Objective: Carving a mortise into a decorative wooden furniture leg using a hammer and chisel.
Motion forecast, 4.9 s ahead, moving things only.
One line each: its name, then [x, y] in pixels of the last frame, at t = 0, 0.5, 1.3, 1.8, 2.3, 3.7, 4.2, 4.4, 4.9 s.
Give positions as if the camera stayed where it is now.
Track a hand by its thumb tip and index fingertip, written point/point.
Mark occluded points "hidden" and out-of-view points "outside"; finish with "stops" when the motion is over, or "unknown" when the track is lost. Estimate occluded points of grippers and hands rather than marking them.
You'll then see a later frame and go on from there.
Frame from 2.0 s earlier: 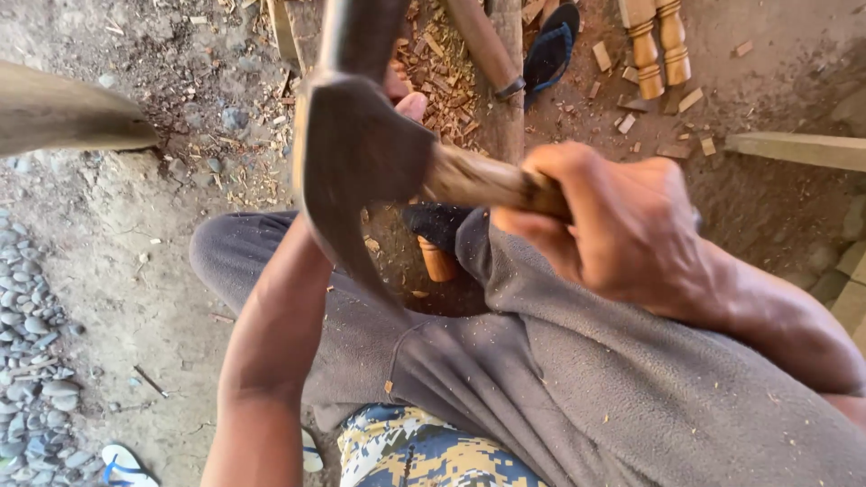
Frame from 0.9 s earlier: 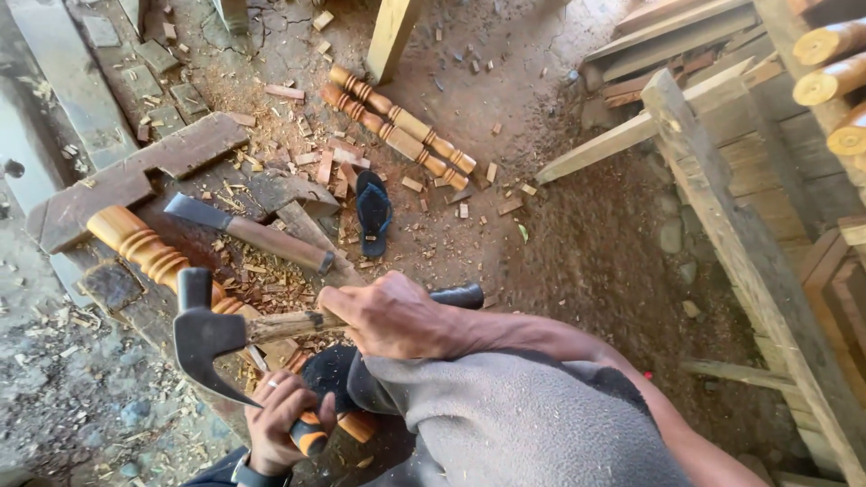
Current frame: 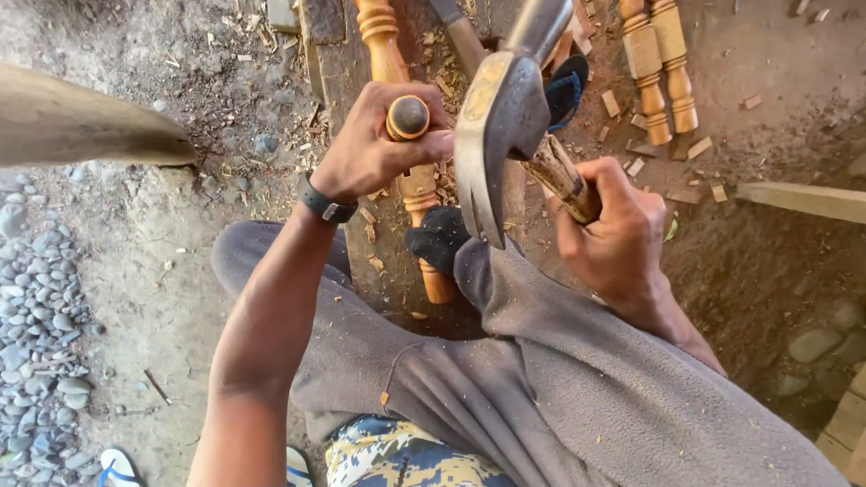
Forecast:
claw hammer with wooden handle and black grip: [544, 156] [547, 166] [526, 178] [556, 157] [512, 163] [504, 178] [546, 151] [559, 159] [539, 161]
chisel with orange and black handle: [409, 124] [421, 127] [417, 135] [415, 139] [411, 179] [399, 153] [421, 159] [430, 239] [425, 233]
left hand: [451, 146]/[439, 142] [460, 146]/[446, 147] [460, 152]/[430, 156] [447, 146]/[412, 153] [449, 169]/[444, 179] [455, 164]/[429, 173] [447, 145]/[436, 162] [473, 272]/[457, 264] [460, 286]/[452, 271]
right hand: [565, 192]/[576, 197] [560, 194]/[576, 198] [571, 183]/[568, 189] [576, 173]/[592, 185] [539, 208]/[545, 198] [588, 177]/[581, 172] [554, 203]/[563, 198] [553, 205]/[571, 209] [548, 207]/[566, 202]

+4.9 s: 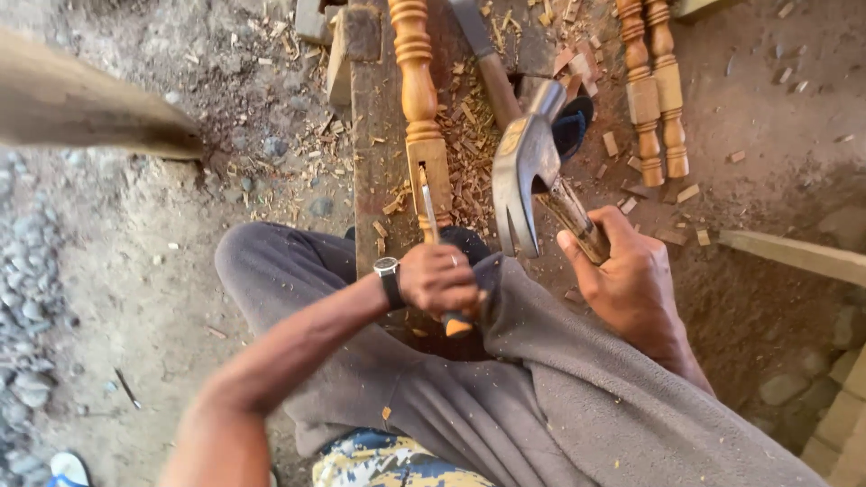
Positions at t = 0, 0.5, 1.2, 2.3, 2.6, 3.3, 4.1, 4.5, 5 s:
claw hammer with wooden handle and black grip: [558, 196] [599, 224] [574, 297] [518, 324] [512, 332] [575, 349] [582, 343] [541, 302] [544, 331]
chisel with orange and black handle: [440, 254] [444, 266] [428, 250] [425, 214] [432, 258] [449, 245] [454, 252] [444, 244] [442, 245]
left hand: [470, 309]/[461, 294] [488, 323]/[470, 315] [470, 291]/[451, 279] [454, 208]/[446, 221] [458, 305]/[449, 299] [493, 263]/[468, 268] [502, 277]/[474, 281] [492, 269]/[471, 271] [487, 279]/[467, 270]
right hand: [563, 240]/[580, 237] [564, 243]/[587, 263] [553, 321]/[581, 313] [512, 346]/[546, 308] [503, 352]/[539, 309] [572, 348]/[585, 312] [590, 350]/[592, 310] [538, 323]/[578, 292] [543, 338]/[569, 308]

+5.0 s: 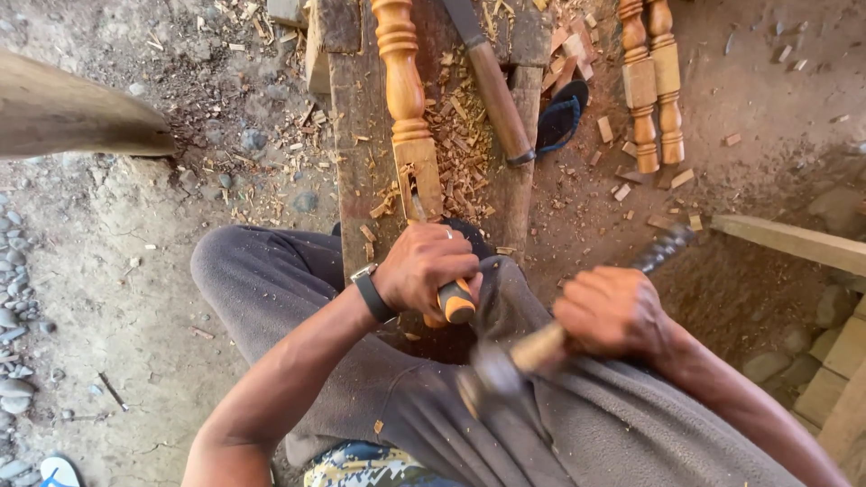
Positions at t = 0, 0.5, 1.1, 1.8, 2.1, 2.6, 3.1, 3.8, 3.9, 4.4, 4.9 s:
claw hammer with wooden handle and black grip: [544, 346] [537, 323] [557, 335] [516, 335] [536, 327] [574, 334] [564, 311] [557, 301] [556, 304] [575, 297] [567, 299]
chisel with orange and black handle: [436, 257] [427, 262] [426, 261] [422, 259] [427, 239] [374, 248] [348, 181] [294, 191] [319, 195] [313, 195] [357, 174]
left hand: [484, 292]/[463, 283] [457, 320]/[448, 310] [455, 314]/[450, 298] [450, 304]/[447, 289] [437, 243]/[452, 228] [436, 269]/[432, 257] [399, 191]/[399, 178] [361, 197]/[381, 156] [381, 201]/[404, 168] [385, 200]/[380, 193] [410, 164]/[403, 176]
right hand: [544, 355]/[570, 320] [530, 354]/[569, 317] [543, 361]/[567, 323] [521, 340]/[547, 307] [525, 344]/[556, 309] [568, 340]/[570, 310] [544, 341]/[564, 302] [536, 322]/[563, 294] [533, 322]/[560, 294] [547, 318]/[569, 293] [552, 320]/[569, 287]

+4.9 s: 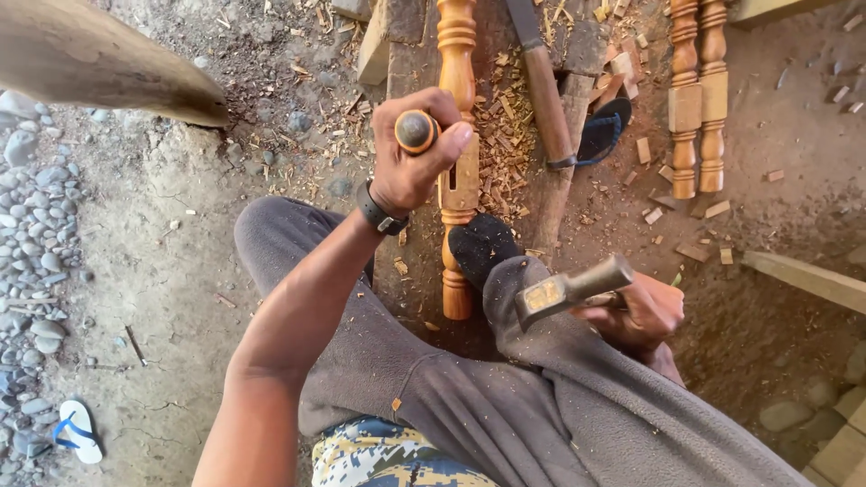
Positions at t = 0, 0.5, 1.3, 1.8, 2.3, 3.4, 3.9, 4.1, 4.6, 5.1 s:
claw hammer with wooden handle and black grip: [598, 295] [580, 278] [569, 208] [608, 205] [612, 204] [589, 185] [613, 188] [604, 186] [578, 174] [594, 153]
chisel with orange and black handle: [417, 138] [456, 172] [461, 103] [504, 106] [496, 133] [448, 141] [463, 132] [460, 110] [463, 157] [458, 83]
left hand: [471, 132]/[458, 146] [497, 171]/[481, 175] [511, 78]/[487, 98] [553, 130]/[528, 125] [544, 158]/[511, 158] [495, 139]/[488, 159] [506, 134]/[485, 147] [503, 115]/[483, 126] [507, 137]/[500, 141] [496, 74]/[478, 53]
right hand: [581, 314]/[600, 285] [577, 302]/[589, 277] [579, 241]/[580, 248] [619, 244]/[612, 251] [621, 237]/[614, 245] [589, 218]/[604, 233] [609, 219]/[621, 234] [603, 217]/[621, 224] [582, 205]/[604, 208] [582, 192]/[603, 197]

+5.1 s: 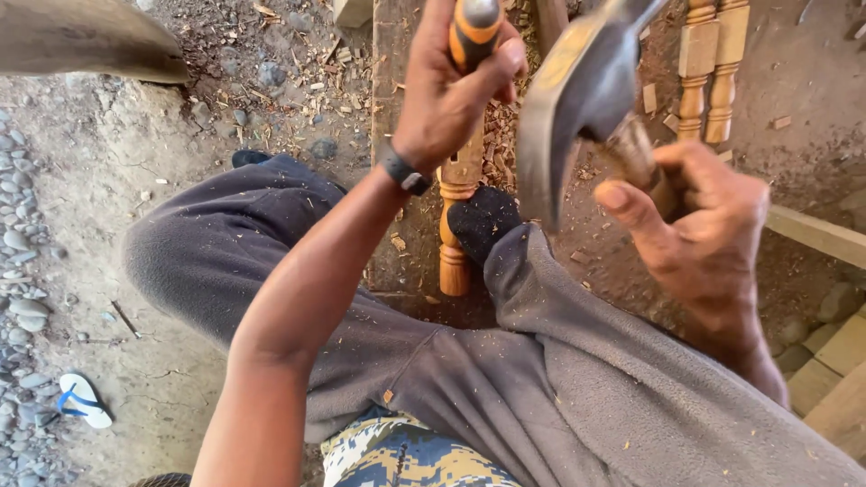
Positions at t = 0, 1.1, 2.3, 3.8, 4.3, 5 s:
claw hammer with wooden handle and black grip: [625, 143] [604, 26] outside [665, 7] hidden hidden
chisel with orange and black handle: [468, 57] [469, 96] [458, 61] [477, 35] [472, 33] [473, 28]
left hand: [514, 45]/[493, 19] [532, 79]/[519, 90] [496, 8]/[497, 20] [536, 15]/[520, 27] [530, 18]/[502, 28] [534, 9]/[506, 17]
right hand: [610, 191]/[630, 191] [615, 77]/[631, 55] [602, 30]/[596, 54] [646, 46]/[681, 62] outside/[692, 36] outside/[694, 51]

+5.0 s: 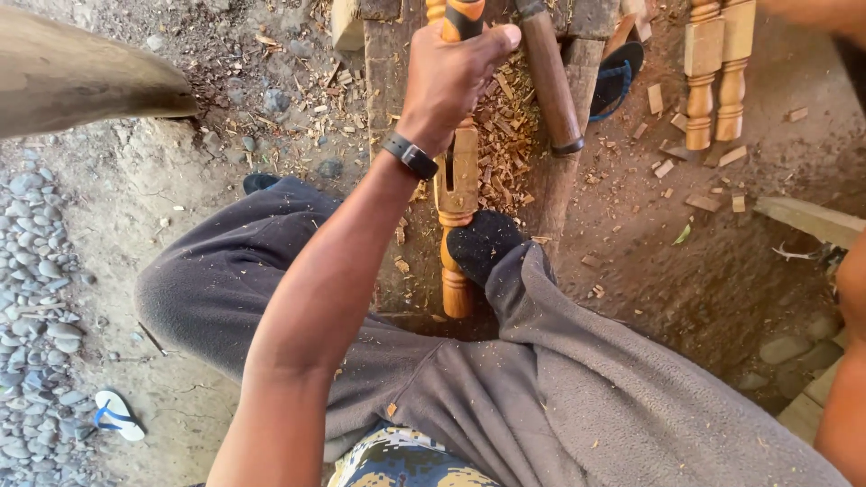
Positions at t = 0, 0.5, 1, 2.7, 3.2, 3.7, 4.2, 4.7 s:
claw hammer with wooden handle and black grip: hidden [609, 17] [582, 40] [587, 15] [591, 41] [595, 70] [600, 101] [620, 231]
chisel with orange and black handle: [457, 61] [456, 73] [484, 162] [444, 85] [459, 87] [463, 85] [452, 110] [413, 201]
left hand: [517, 40]/[489, 49] [500, 57]/[489, 53] [545, 142]/[512, 172] [503, 56]/[481, 79] [510, 67]/[487, 74] [515, 69]/[498, 65] [492, 123]/[485, 116] [481, 208]/[447, 218]
right hand: [644, 17]/[680, 74] [600, 40]/[627, 21] [614, 80]/[612, 35] [676, 61]/[702, 93] [680, 42]/[685, 61] unknown

